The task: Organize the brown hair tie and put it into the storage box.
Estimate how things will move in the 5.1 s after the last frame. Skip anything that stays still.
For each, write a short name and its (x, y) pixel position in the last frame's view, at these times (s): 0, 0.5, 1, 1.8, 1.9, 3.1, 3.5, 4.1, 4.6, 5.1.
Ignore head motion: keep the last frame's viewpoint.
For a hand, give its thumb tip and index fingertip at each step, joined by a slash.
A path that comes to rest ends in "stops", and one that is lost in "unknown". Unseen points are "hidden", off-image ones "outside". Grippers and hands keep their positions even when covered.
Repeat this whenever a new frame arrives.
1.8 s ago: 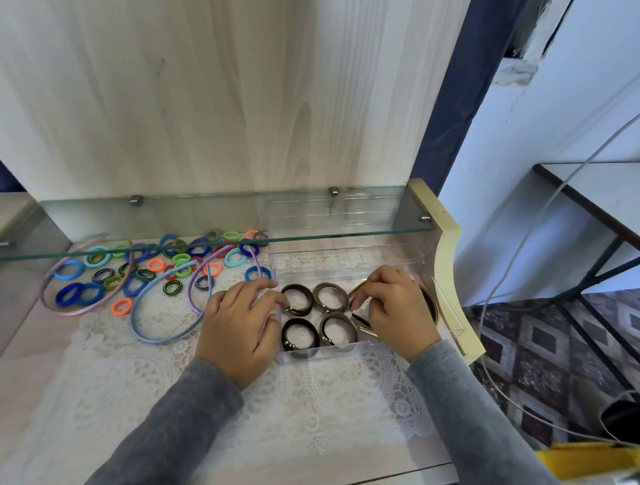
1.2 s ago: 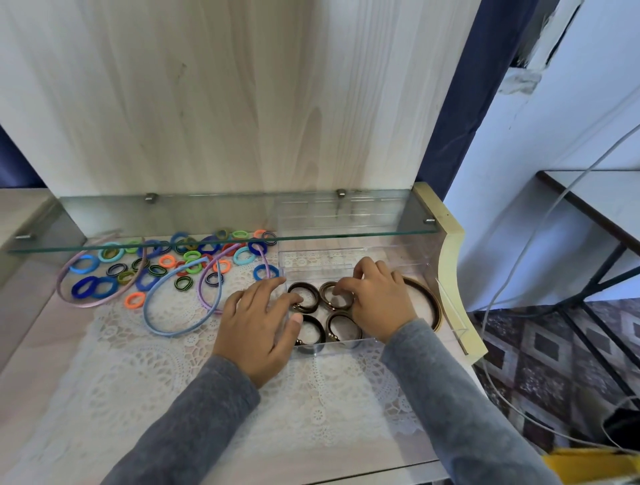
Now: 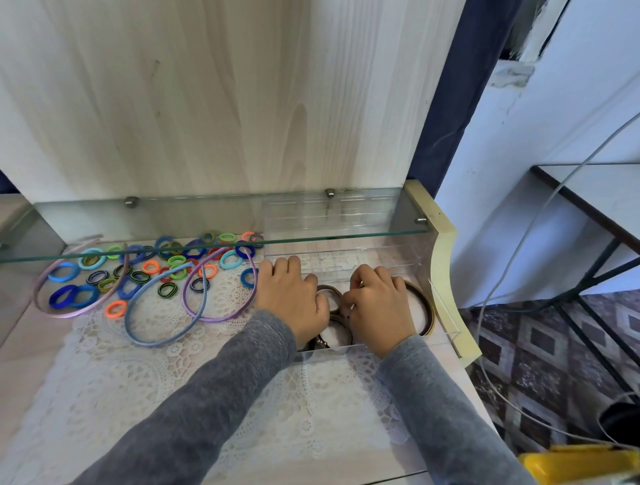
clear plastic tray with brown accessories: (356, 314) (356, 314) (356, 314) (358, 318) (359, 317) (359, 289) (355, 276) (349, 253) (342, 238) (340, 238)
left hand: (320, 288)/(304, 280) (318, 288)/(305, 282) (281, 293)/(287, 277) (291, 362)/(271, 308) (292, 361)/(271, 307) (286, 324)/(265, 280) (288, 307)/(267, 267) (283, 280)/(259, 285) (280, 267)/(265, 269) (282, 286)/(273, 258)
right hand: (349, 313)/(346, 314) (350, 315)/(347, 315) (382, 289)/(360, 286) (402, 336)/(442, 293) (396, 348)/(442, 295) (405, 321)/(447, 269) (397, 300)/(440, 256) (385, 272)/(436, 248) (377, 267)/(412, 245) (341, 289)/(350, 269)

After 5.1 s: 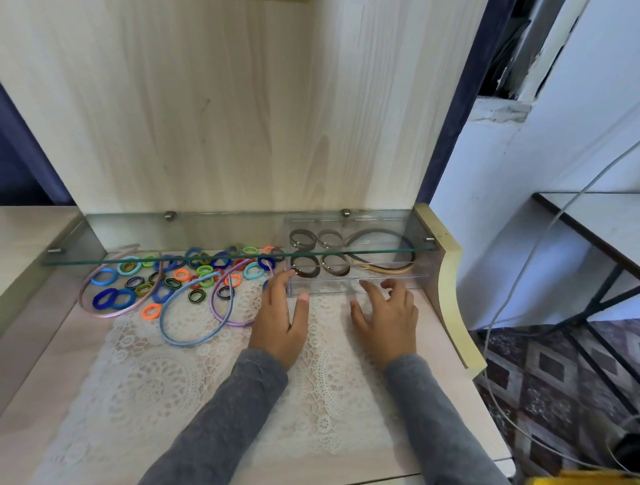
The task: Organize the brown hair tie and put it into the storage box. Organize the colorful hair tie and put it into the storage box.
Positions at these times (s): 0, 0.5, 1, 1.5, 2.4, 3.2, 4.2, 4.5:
clear plastic drawer tray: (355, 279) (355, 284) (355, 298) (359, 313) (366, 330) (367, 324) stops
light blue headband: (196, 310) (196, 310) (196, 310) (196, 310) (196, 310) (196, 310) (175, 321) (150, 306)
left hand: (303, 294)/(295, 269) (308, 301)/(295, 269) (298, 294)/(293, 271) (293, 323)/(289, 285) (299, 344)/(293, 306) (177, 341)/(183, 323) (158, 343)/(156, 346) (106, 307)/(111, 304)
right hand: (355, 300)/(363, 282) (359, 303)/(363, 286) (405, 287)/(415, 276) (421, 316)/(431, 282) (430, 333)/(437, 303) (258, 320)/(260, 288) (245, 334)/(236, 329) (254, 295)/(242, 299)

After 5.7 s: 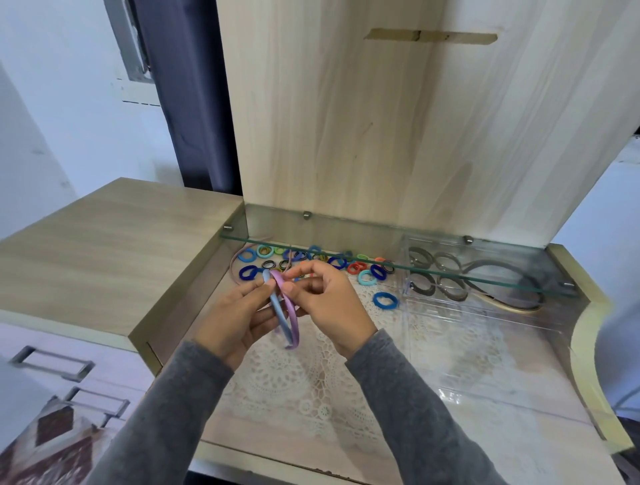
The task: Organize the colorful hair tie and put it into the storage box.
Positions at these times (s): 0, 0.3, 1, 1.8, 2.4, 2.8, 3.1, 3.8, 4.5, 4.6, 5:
light blue headband: (278, 308) (256, 304) (219, 309) (254, 301) (271, 298) (277, 307) (273, 308) (279, 305) (352, 292) (372, 289) (458, 300)
purple headband: (287, 308) (263, 306) (232, 307) (264, 299) (279, 297) (284, 306) (279, 305) (285, 302) (359, 291) (380, 289) (463, 303)
pale pink headband: (260, 267) (260, 267) (257, 267) (271, 293) (285, 294) (290, 303) (284, 303) (289, 301) (368, 290) (390, 288) (471, 305)
left hand: (275, 281)/(288, 283) (257, 279)/(268, 277) (224, 277)/(233, 270) (259, 275)/(266, 271) (275, 279)/(285, 275) (272, 274)/(289, 279) (263, 276)/(286, 276) (271, 272)/(292, 279) (352, 289)/(365, 284) (367, 286)/(378, 285) (432, 283)/(431, 278)
right hand: (284, 285)/(285, 278) (272, 277)/(263, 278) (254, 289)/(249, 279) (276, 284)/(269, 285) (280, 282)/(284, 272) (272, 285)/(292, 270) (268, 295)/(289, 275) (268, 299)/(286, 276) (363, 262)/(378, 238) (391, 256)/(405, 232) (515, 289)/(522, 275)

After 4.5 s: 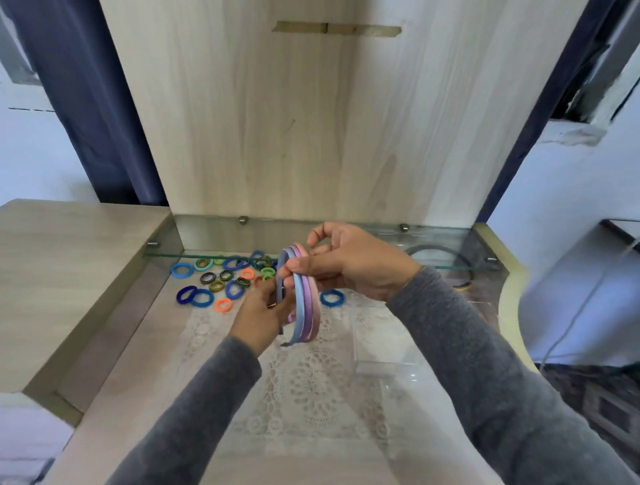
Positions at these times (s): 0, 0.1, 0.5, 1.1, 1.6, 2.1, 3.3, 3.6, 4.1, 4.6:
light blue headband: (291, 297) (311, 291) (398, 289) (426, 324) (428, 337) (428, 340) (427, 341) (445, 341) (454, 342) (459, 340)
purple headband: (299, 295) (320, 289) (403, 291) (430, 327) (432, 340) (432, 342) (429, 343) (447, 344) (455, 344) (460, 341)
pale pink headband: (306, 293) (328, 288) (408, 292) (433, 329) (435, 342) (434, 344) (431, 344) (447, 345) (456, 345) (461, 343)
left hand: (293, 293)/(304, 286) (308, 288)/(319, 286) (371, 276)/(371, 270) (405, 303)/(402, 294) (406, 309)/(406, 307) (406, 315)/(406, 311) (399, 324)/(397, 301) (393, 323)/(396, 298) (391, 323)/(396, 298) (303, 310)/(308, 302)
right hand: (293, 267)/(307, 240) (320, 258)/(333, 230) (441, 273)/(447, 259) (466, 329)/(459, 321) (463, 336)/(459, 333) (472, 337)/(464, 322) (452, 328)/(441, 313) (474, 333)/(466, 322) (481, 332)/(473, 321) (377, 312)/(370, 298)

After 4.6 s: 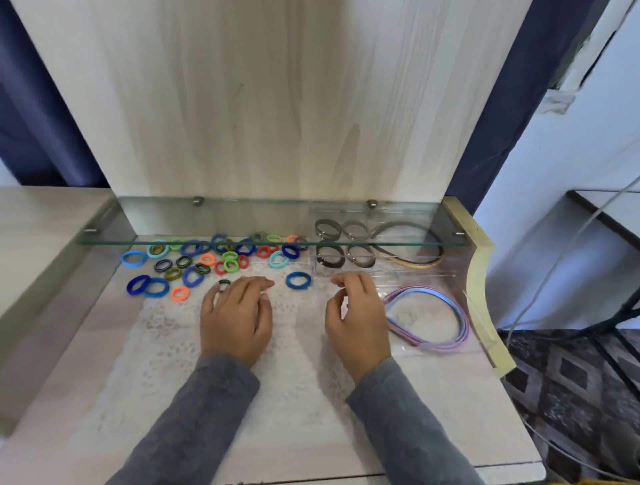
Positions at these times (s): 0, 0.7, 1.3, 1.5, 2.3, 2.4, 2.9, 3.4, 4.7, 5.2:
dark green striped hair tie: (223, 285) (224, 286) (216, 316) stops
dark navy striped hair tie: (247, 291) (245, 292) (242, 300) (236, 303) (216, 313) stops
orange hair tie: (180, 294) (180, 294) (180, 294) (180, 294) (182, 295) (181, 297) (185, 297) (217, 308) stops
orange hair tie: (258, 283) (258, 283) (258, 283) (258, 283) (258, 283) (258, 283) (256, 282) (254, 294) (220, 308) (220, 311)
left hand: (262, 296)/(269, 287) (218, 305)/(221, 291) (209, 322)/(214, 321) (210, 325)/(216, 321) (173, 311)/(174, 298) (173, 312)/(174, 300) (179, 306)/(178, 304) (206, 317)/(212, 314) (184, 317)/(189, 298) (185, 317)/(189, 298)
right hand: (339, 294)/(332, 279) (247, 302)/(245, 289) (248, 310)/(243, 300) (246, 311)/(239, 303) (233, 321)/(224, 313) (233, 321)/(224, 314) (263, 308)/(255, 277) (252, 303)/(252, 297) (233, 316)/(221, 309) (226, 328)/(220, 318)

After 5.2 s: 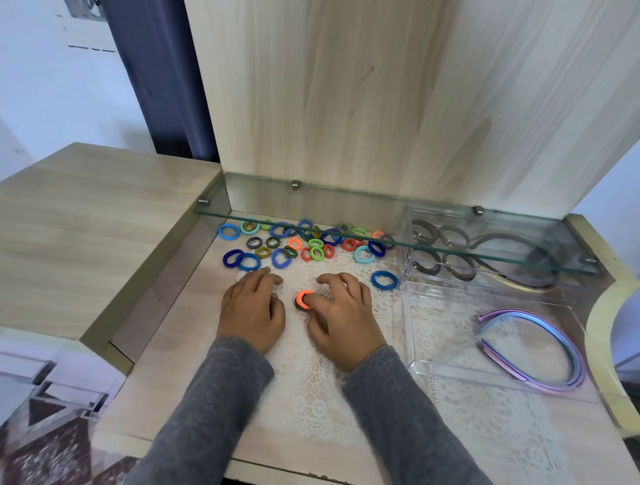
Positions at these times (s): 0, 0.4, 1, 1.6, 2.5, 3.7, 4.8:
dark green striped hair tie: (304, 305) (310, 314) (318, 321) (342, 317) (426, 343) (424, 361) (423, 360)
dark navy striped hair tie: (304, 302) (311, 311) (318, 318) (343, 313) (428, 339) (424, 359) (423, 358)
orange hair tie: (305, 299) (312, 308) (320, 315) (344, 310) (430, 335) (425, 356) (423, 355)
orange hair tie: (305, 297) (313, 305) (321, 312) (346, 307) (431, 332) (426, 354) (424, 352)
left hand: (273, 297)/(278, 279) (272, 297)/(278, 279) (285, 305)/(299, 293) (317, 318)/(340, 298) (396, 330)/(422, 311) (402, 369)/(419, 351) (423, 380)/(424, 343)
right hand: (313, 315)/(307, 305) (312, 309)/(307, 299) (314, 315)/(313, 304) (340, 310)/(337, 305) (427, 341)/(420, 328) (446, 347)/(415, 349) (456, 340)/(432, 355)

